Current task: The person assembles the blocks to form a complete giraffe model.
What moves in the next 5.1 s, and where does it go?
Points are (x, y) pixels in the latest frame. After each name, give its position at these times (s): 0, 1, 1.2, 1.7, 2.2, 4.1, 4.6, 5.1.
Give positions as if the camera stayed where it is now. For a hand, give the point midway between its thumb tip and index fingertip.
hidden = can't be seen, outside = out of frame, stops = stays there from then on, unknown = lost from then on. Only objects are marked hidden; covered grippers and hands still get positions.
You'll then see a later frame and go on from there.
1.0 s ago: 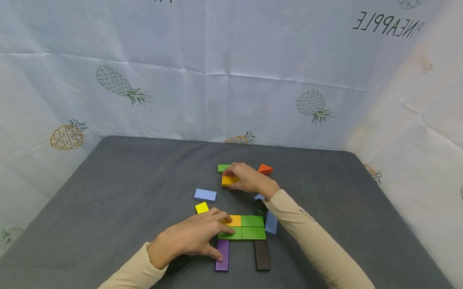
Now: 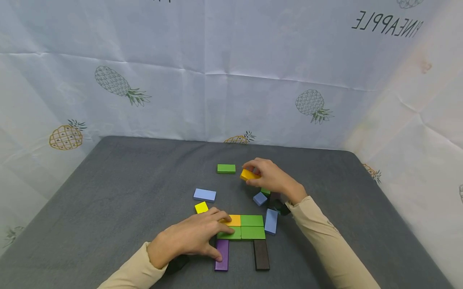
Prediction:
orange-yellow rectangular block: (250, 176) (269, 176) (272, 178) (276, 179) (278, 181) stops
right hand: (245, 177) (265, 175) (268, 176) (274, 177) (275, 178) (276, 178) (270, 172) (255, 169)

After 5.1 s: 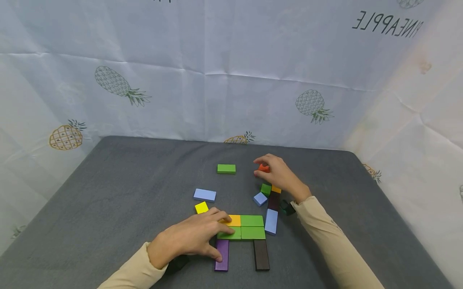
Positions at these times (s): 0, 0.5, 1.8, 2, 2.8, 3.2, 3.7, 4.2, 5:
green rectangular block: (226, 169) (226, 169) (225, 168) (226, 172) (228, 180) (234, 175) (245, 169) (257, 165) (275, 163)
right hand: (255, 169) (242, 171) (223, 176) (224, 177) (224, 181) (229, 177) (242, 169) (254, 165) (272, 162)

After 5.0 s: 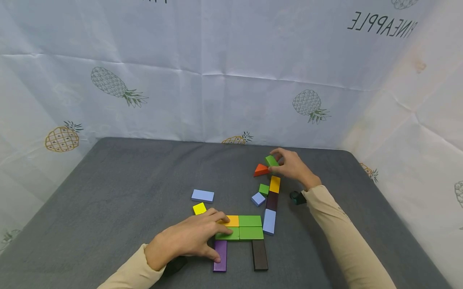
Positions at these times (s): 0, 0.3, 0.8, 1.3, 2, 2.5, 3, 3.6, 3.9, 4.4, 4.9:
small green square block: (263, 189) (263, 189) (263, 189) (263, 189) (263, 189) (263, 189) (263, 189) (263, 189) (264, 188) (264, 184) (269, 177)
right hand: (270, 162) (276, 163) (278, 165) (278, 166) (278, 169) (277, 168) (271, 176) (264, 189) (261, 191) (262, 187) (267, 180)

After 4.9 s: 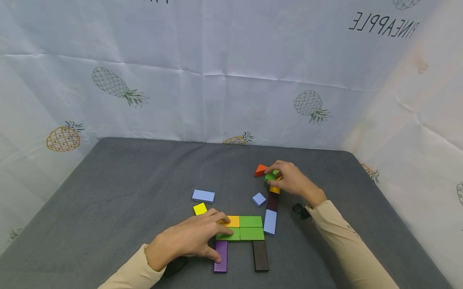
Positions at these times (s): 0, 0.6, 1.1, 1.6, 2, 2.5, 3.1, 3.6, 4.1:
small green square block: (270, 177) (276, 174) (278, 169) (281, 162) stops
right hand: (268, 181) (276, 178) (276, 172) (279, 163) (279, 160) (279, 160) (280, 161) (281, 161) (275, 163)

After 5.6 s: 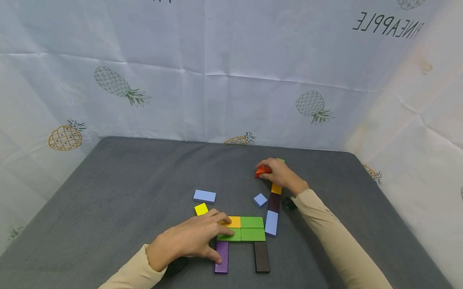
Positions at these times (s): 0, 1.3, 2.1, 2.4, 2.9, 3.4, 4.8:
red triangular block: (262, 171) (276, 163) (290, 160) (293, 162) stops
right hand: (259, 174) (274, 165) (289, 162) (293, 163) stops

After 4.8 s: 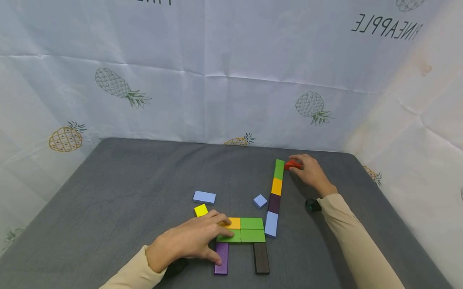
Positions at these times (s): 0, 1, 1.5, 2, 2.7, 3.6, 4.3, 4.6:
small light blue square block: (260, 201) (260, 201) (260, 201) (260, 201) (259, 200) (264, 212) (262, 232) (262, 246)
right hand: (292, 165) (272, 182) (264, 194) (258, 204) (257, 204) (262, 218) (262, 240) (260, 253)

